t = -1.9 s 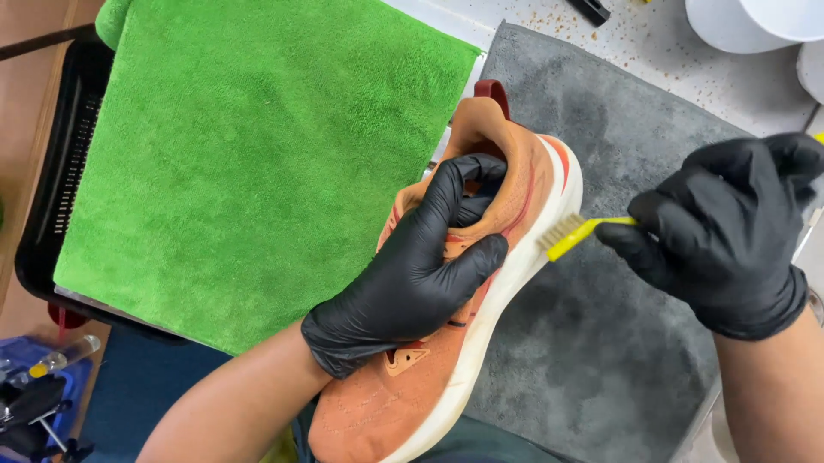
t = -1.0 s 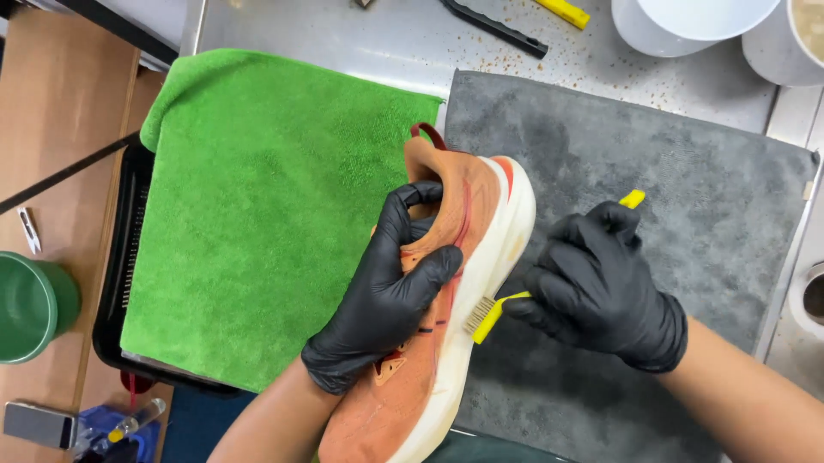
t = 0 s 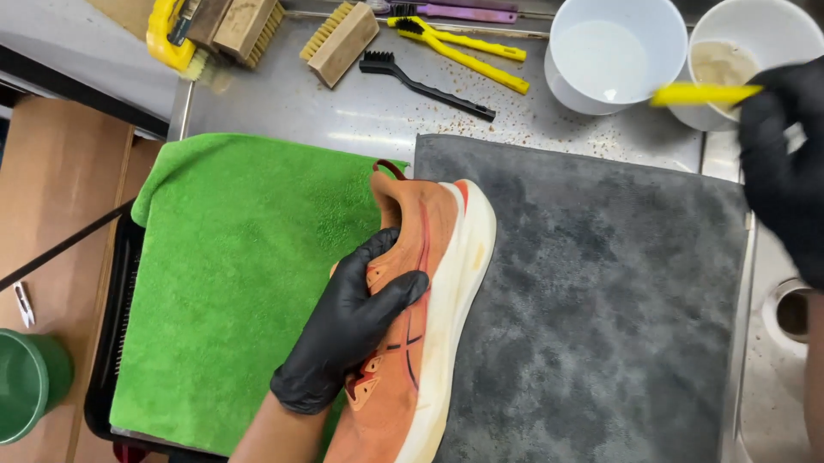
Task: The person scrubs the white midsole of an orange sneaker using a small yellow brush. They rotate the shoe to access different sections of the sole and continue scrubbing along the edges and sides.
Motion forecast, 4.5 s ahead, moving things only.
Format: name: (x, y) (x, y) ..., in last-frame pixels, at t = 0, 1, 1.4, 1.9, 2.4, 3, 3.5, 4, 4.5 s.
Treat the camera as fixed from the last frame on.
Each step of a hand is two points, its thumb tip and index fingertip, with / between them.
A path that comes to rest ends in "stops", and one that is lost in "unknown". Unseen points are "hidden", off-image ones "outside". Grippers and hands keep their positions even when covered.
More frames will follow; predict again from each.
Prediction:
small yellow scrubbing brush: (753, 94) (540, 224) (577, 167) (540, 226) (537, 230) (533, 226) (608, 227) outside (702, 139)
left hand: (418, 277)/(413, 235) (425, 282)/(410, 223) (423, 280)/(409, 225) (418, 280)/(405, 225) (422, 283)/(407, 227) (421, 278)/(411, 224) (422, 281)/(408, 223) (414, 279)/(402, 221) (410, 272)/(395, 224)
right hand: (772, 93)/(756, 90) (499, 250)/(531, 245) (525, 183)/(561, 184) (505, 272)/(533, 249) (494, 275)/(537, 253) (491, 250)/(531, 243) (572, 241)/(585, 245) (809, 63)/(813, 56) (707, 145)/(694, 131)

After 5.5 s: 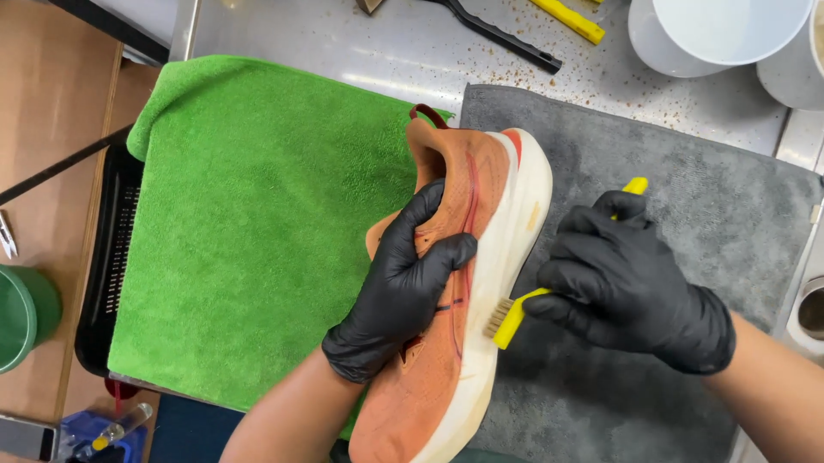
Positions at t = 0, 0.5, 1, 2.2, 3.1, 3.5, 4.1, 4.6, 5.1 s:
orange sneaker with white midsole: (448, 293) (448, 292) (456, 294) (459, 296) (462, 294) (460, 295) (530, 317) (552, 317) (552, 311)
small yellow scrubbing brush: (569, 264) (588, 245) (651, 189) (627, 213) (644, 186) (598, 262) (639, 318) (599, 348) (607, 354)
left hand: (464, 245)/(446, 190) (463, 240)/(448, 185) (485, 247)/(484, 194) (494, 254)/(499, 196) (499, 256)/(498, 196) (500, 257)/(502, 195) (595, 271)/(588, 274) (605, 267)/(604, 242) (600, 264)/(597, 239)
right hand: (531, 298)/(553, 286) (531, 281)/(559, 260) (572, 225)/(609, 207) (565, 252)/(599, 231) (575, 221)/(606, 210) (546, 306)/(588, 287) (637, 299)/(652, 255) (591, 336)/(597, 298) (599, 347)/(602, 309)

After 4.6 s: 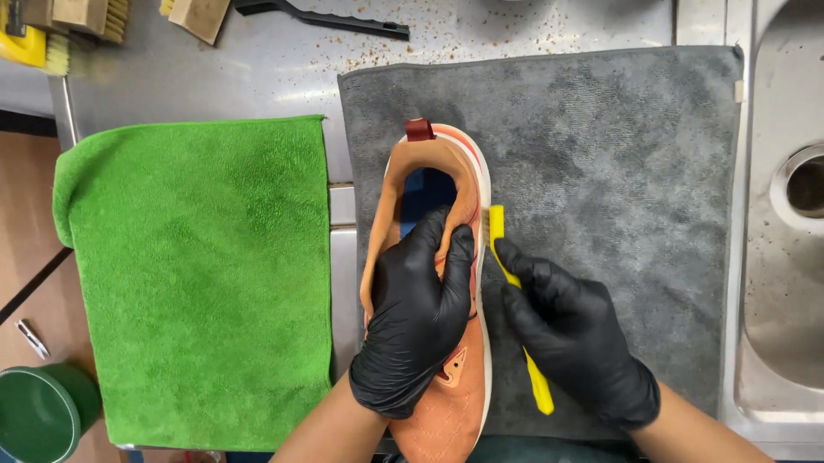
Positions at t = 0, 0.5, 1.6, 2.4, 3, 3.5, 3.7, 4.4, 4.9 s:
orange sneaker with white midsole: (429, 296) (432, 288) (438, 289) (373, 291) (347, 258) (346, 257) (335, 254) stops
small yellow scrubbing brush: (518, 306) (528, 310) (524, 322) (714, 217) outside (632, 31) (484, 149) (467, 123) (447, 214)
left hand: (465, 230)/(468, 202) (465, 226)/(466, 199) (468, 228)/(466, 213) (342, 208)/(355, 169) (357, 263)/(352, 183) (355, 257)/(367, 257) (340, 252)/(360, 247) (352, 251)/(365, 234) (350, 253)/(361, 248)
right hand: (509, 296)/(503, 255) (521, 304)/(513, 265) (517, 308)/(509, 269) (697, 242)/(714, 197) outside (614, 51)/(605, 20) (432, 196)/(463, 181) (423, 176)/(457, 160) (422, 260)/(451, 244)

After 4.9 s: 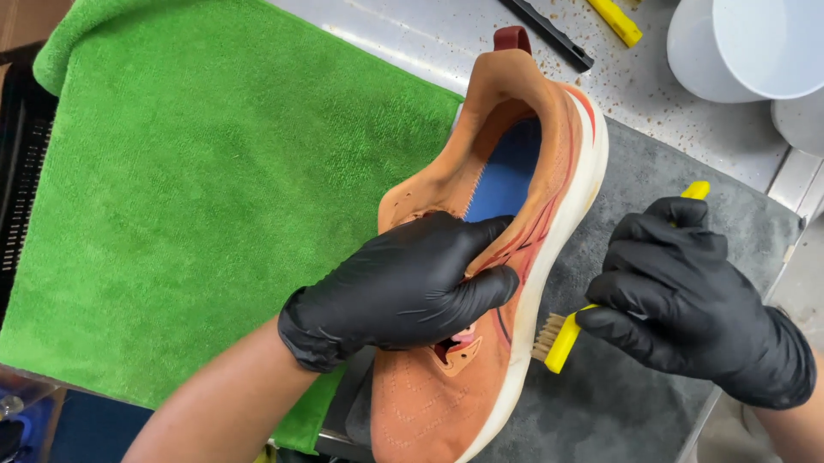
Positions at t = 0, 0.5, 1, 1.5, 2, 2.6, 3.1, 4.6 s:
orange sneaker with white midsole: (479, 260) (483, 255) (485, 253) (481, 252) (481, 252) (491, 250) (502, 247) (494, 249)
small yellow scrubbing brush: (624, 279) (645, 223) (624, 240) (603, 269) (664, 212) (683, 214) (659, 237) (657, 216)
left hand: (513, 278)/(499, 268) (508, 306)/(526, 255) (510, 294)/(516, 266) (507, 296)/(526, 256) (507, 292)/(516, 257) (514, 282)/(526, 256) (520, 278)/(523, 267) (512, 280)/(512, 267)
right hand: (581, 314)/(600, 304) (578, 255)/(621, 247) (561, 282)/(602, 264) (545, 318)/(591, 301) (588, 261)/(619, 244) (600, 257)/(638, 238) (593, 282)/(616, 263) (586, 240)/(627, 237)

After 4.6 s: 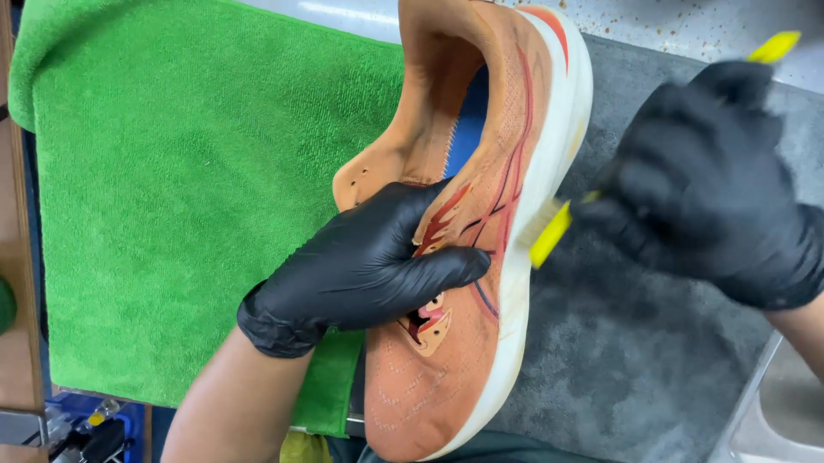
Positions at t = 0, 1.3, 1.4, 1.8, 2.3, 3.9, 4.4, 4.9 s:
orange sneaker with white midsole: (463, 225) (470, 231) (480, 233) (473, 237) (462, 227) (451, 275) (477, 268) (479, 260)
small yellow scrubbing brush: (657, 154) outside outside (606, 270) (598, 245) (803, 352) (623, 309) (631, 310)
left hand: (483, 258)/(489, 241) (493, 242)/(509, 157) (505, 244)/(514, 159) (498, 248)/(497, 133) (485, 246)/(499, 150) (494, 306)/(468, 302) (520, 316)/(503, 213) (519, 306)/(490, 225)

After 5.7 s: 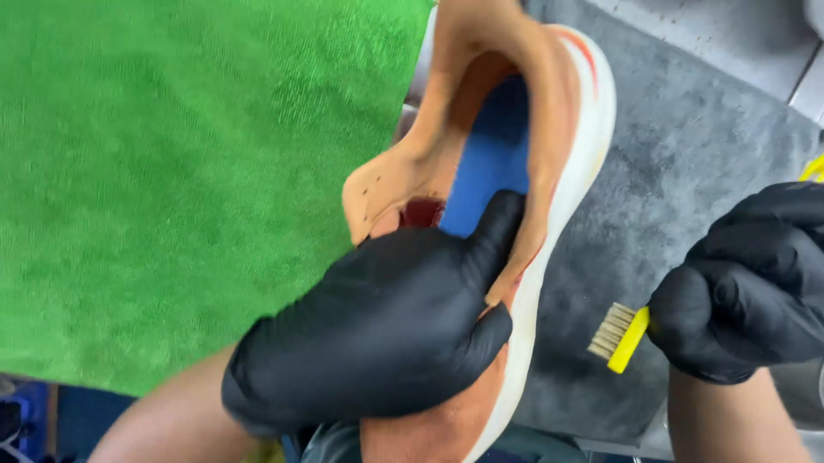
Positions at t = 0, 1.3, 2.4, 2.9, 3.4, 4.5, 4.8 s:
orange sneaker with white midsole: (476, 238) (477, 231) (455, 237) (445, 205) (432, 210) (444, 198) (450, 196)
small yellow scrubbing brush: (708, 270) (598, 252) outside outside outside (591, 268) (617, 192)
left hand: (506, 297)/(525, 194) (507, 296)/(528, 216) (463, 285)/(487, 224) (451, 223)/(448, 97) (445, 196)/(431, 82) (458, 197)/(443, 83) (465, 196)/(456, 105)
right hand: (681, 255)/(697, 286) (536, 286)/(566, 284) (787, 123)/(786, 161) outside outside (543, 319)/(570, 269) (564, 230)/(586, 215)

